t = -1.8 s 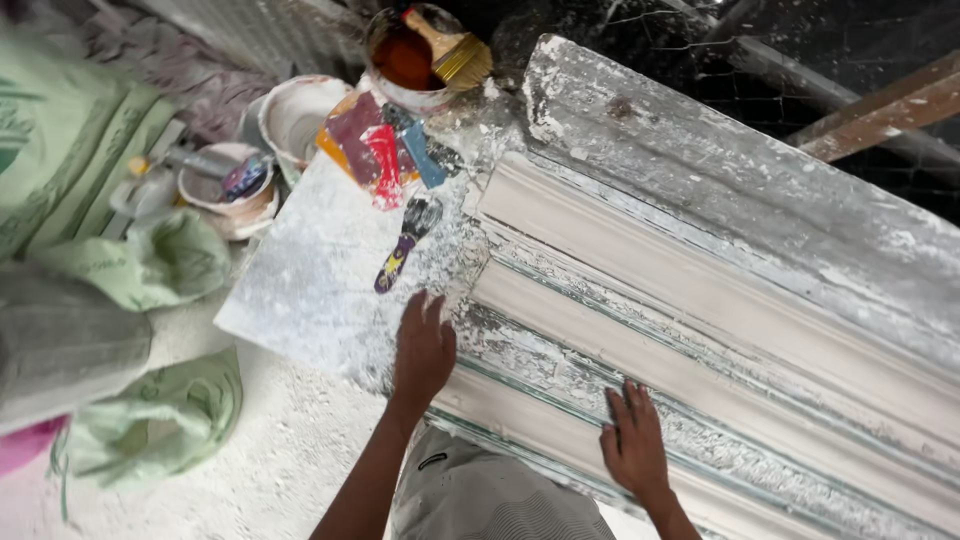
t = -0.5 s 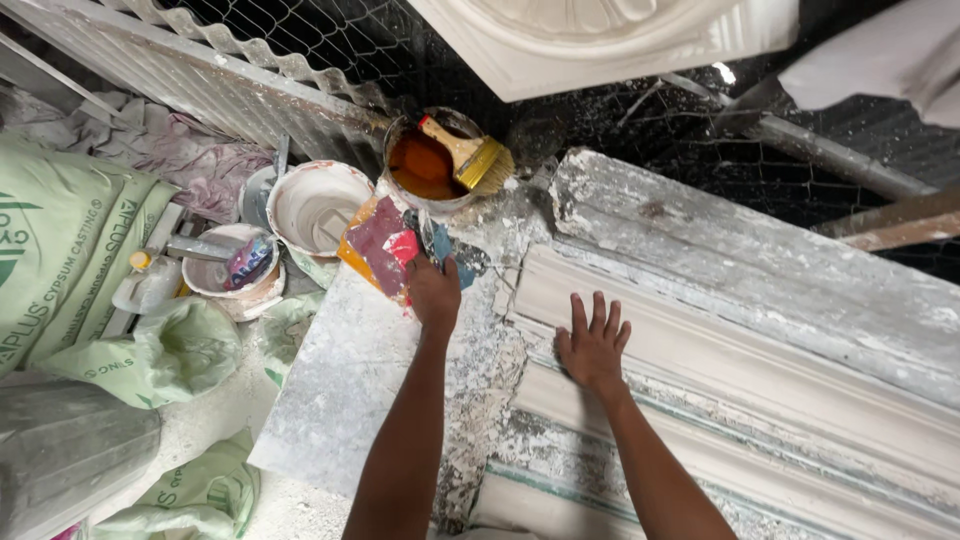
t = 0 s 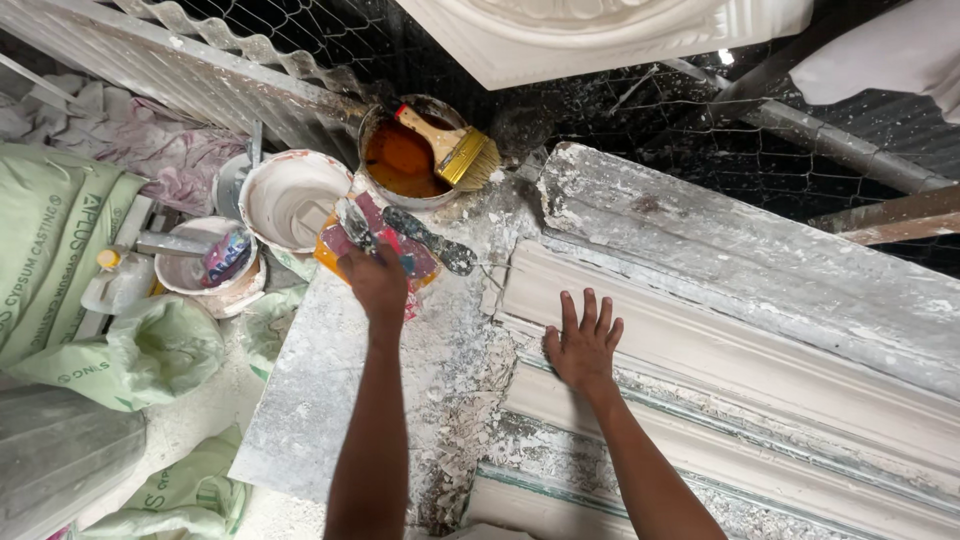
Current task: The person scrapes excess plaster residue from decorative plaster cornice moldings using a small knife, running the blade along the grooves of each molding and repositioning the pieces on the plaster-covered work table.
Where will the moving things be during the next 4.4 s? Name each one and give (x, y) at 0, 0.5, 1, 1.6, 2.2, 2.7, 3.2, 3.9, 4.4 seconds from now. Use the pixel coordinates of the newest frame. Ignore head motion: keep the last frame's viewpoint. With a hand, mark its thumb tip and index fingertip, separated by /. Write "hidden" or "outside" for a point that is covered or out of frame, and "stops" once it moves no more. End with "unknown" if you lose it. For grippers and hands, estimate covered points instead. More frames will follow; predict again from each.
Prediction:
purple-handled putty knife: (362, 237) (470, 340) (343, 342) (327, 360) (323, 346) (460, 329) (461, 344) (489, 310) (496, 303)
left hand: (381, 239)/(365, 243) (471, 351)/(466, 333) (365, 359)/(333, 323) (339, 373)/(315, 333) (304, 320)/(312, 306) (459, 353)/(450, 322) (477, 336)/(477, 320) (491, 326)/(488, 317) (498, 318)/(497, 309)
right hand: (547, 330)/(565, 291) (497, 287)/(500, 275) (518, 276)/(508, 269) (517, 265)/(507, 256) (523, 270)/(514, 262) (489, 277)/(496, 270) (498, 274)/(493, 284) (509, 270)/(498, 275) (507, 267)/(493, 268)

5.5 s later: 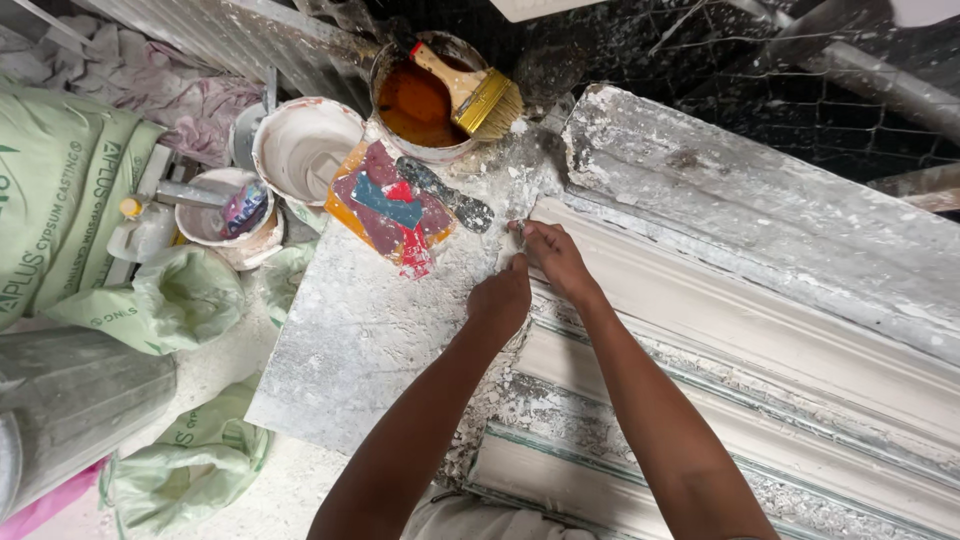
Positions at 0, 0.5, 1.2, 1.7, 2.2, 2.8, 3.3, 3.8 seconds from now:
purple-handled putty knife: (511, 267) (504, 276) (513, 265) (495, 283) (507, 269) (505, 275) (510, 268) (493, 258)
right hand: (526, 225)/(510, 224) (529, 223)/(519, 233) (522, 219)/(508, 227) (530, 223)/(515, 221) (527, 227)/(518, 219) (533, 222)/(520, 216) (548, 229)/(521, 231) (540, 221)/(517, 226)

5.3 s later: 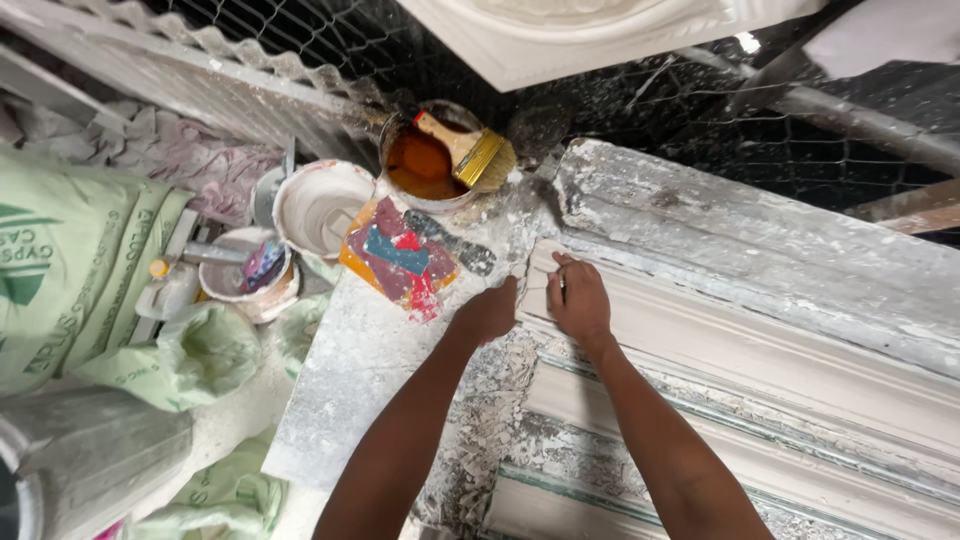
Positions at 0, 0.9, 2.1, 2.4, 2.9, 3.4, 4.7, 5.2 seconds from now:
purple-handled putty knife: (506, 285) (496, 303) (513, 297) (507, 284) (514, 283) (513, 263) (497, 288) (640, 308)
left hand: (504, 311)/(506, 299) (497, 319)/(495, 291) (516, 316)/(513, 305) (503, 309)/(504, 294) (508, 309)/(506, 294) (505, 281)/(505, 269) (507, 292)/(489, 275) (603, 314)/(596, 290)
right hand: (552, 275)/(558, 278) (554, 282)/(557, 284) (546, 279)/(552, 283) (552, 289)/(554, 300) (546, 299)/(548, 307) (547, 296)/(550, 303) (560, 331)/(575, 296) (652, 332)/(646, 301)

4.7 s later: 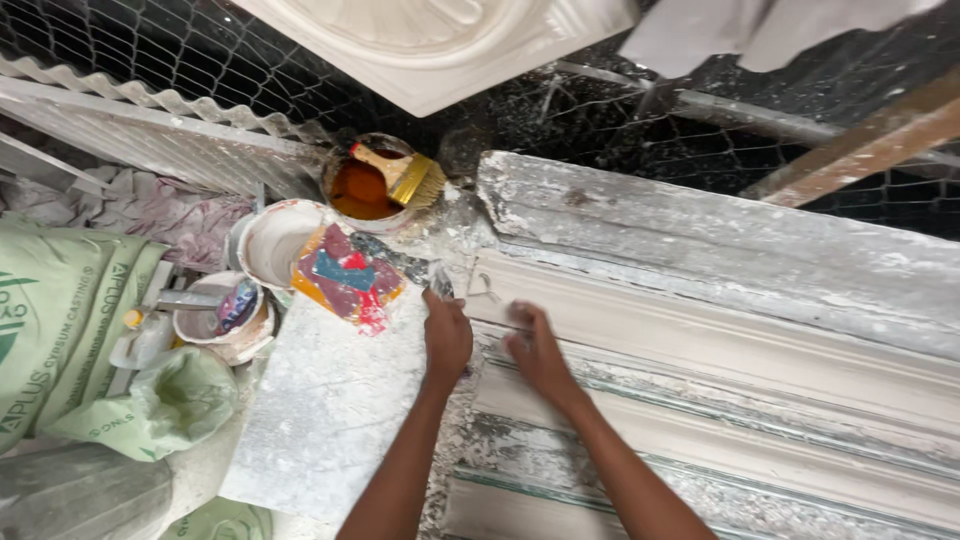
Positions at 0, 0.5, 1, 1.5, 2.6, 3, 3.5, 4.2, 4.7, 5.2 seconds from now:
purple-handled putty knife: (447, 300) (581, 305) (521, 283) (579, 290) (514, 305) (545, 285) (683, 321) (840, 359) (841, 344) outside
left hand: (455, 303)/(440, 289) (547, 314)/(538, 292) (490, 295)/(488, 291) (554, 297)/(531, 277) (500, 322)/(495, 311) (510, 283)/(532, 271) (658, 314)/(653, 316) (823, 353)/(810, 354) (822, 336)/(834, 333) outside
right hand: (507, 334)/(517, 299) (594, 326)/(587, 299) (535, 294)/(523, 277) (588, 311)/(585, 287) (729, 395)/(766, 366) (744, 431)/(775, 403) (767, 438)/(801, 419) (823, 441)/(849, 425) outside outside

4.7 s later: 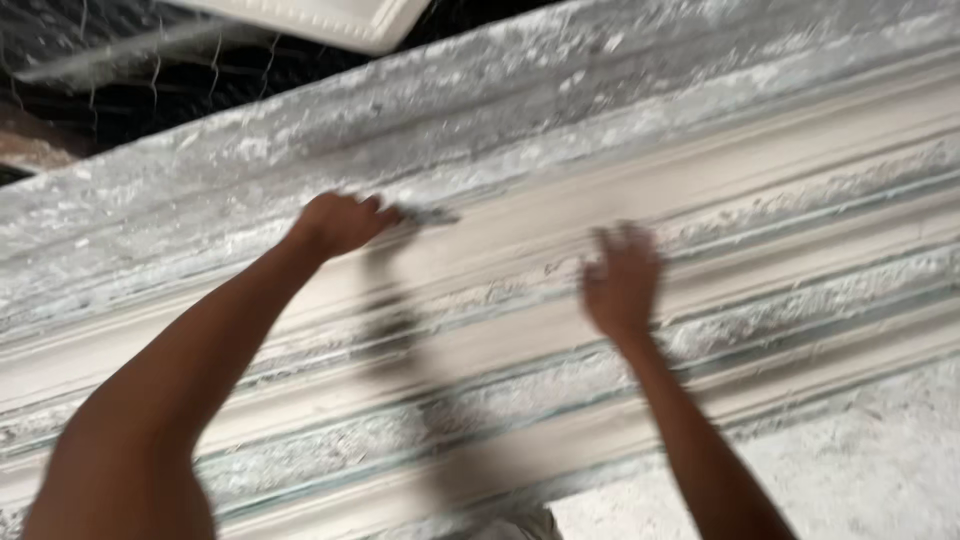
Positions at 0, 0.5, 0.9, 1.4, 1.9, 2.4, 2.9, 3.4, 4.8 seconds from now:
purple-handled putty knife: (413, 216) (696, 139) (720, 140) (818, 113) (867, 98) outside (939, 73) (948, 72) (951, 63)
left hand: (379, 221)/(403, 208) (671, 140)/(665, 139) (691, 147)/(696, 142) (786, 123)/(795, 110) (838, 102)/(855, 87) outside (916, 81)/(921, 67) (921, 80)/(925, 67) (913, 58)/(930, 48)
right hand: (583, 265)/(597, 231) (632, 272)/(647, 231) (798, 215)/(805, 182) (872, 185)/(891, 145) outside outside stops

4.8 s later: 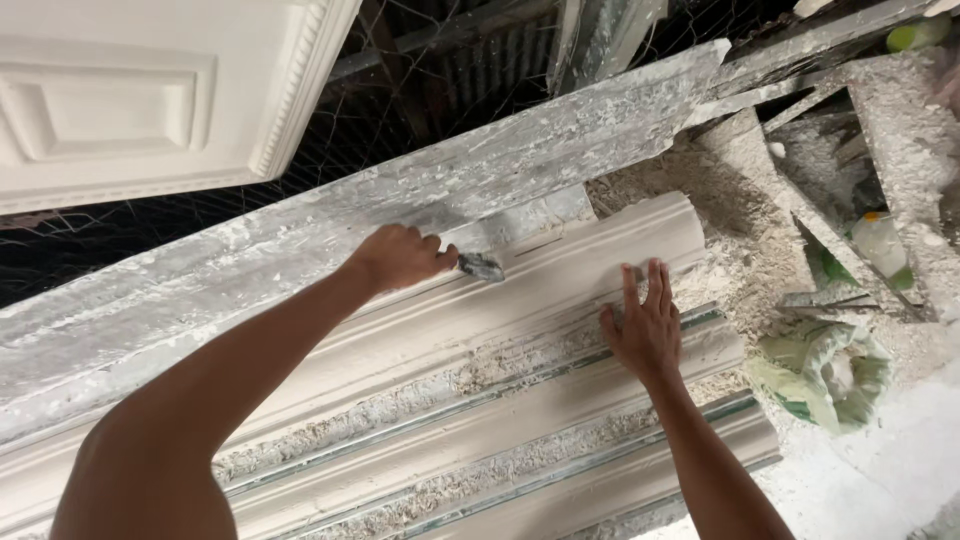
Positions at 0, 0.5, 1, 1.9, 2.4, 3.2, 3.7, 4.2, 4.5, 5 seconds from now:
purple-handled putty knife: (463, 262) (496, 256) (516, 248) (553, 220) (540, 241) (564, 228) (588, 217) (628, 204) (629, 205) (525, 411)
left hand: (418, 263)/(442, 248) (452, 263)/(472, 245) (486, 248)/(504, 233) (524, 222)/(524, 221) (504, 254)/(520, 234) (541, 229)/(544, 217) (564, 220)/(560, 208) (594, 206)/(588, 200) (598, 217)/(599, 200) (525, 440)/(520, 422)
right hand: (608, 305)/(630, 263) (608, 306)/(630, 263) (605, 302)/(627, 261) (595, 294)/(615, 251) (648, 289)/(651, 247) (643, 297)/(650, 256) (641, 296)/(649, 253) (641, 299)/(646, 257) (644, 295)/(647, 254) (631, 307)/(624, 288)

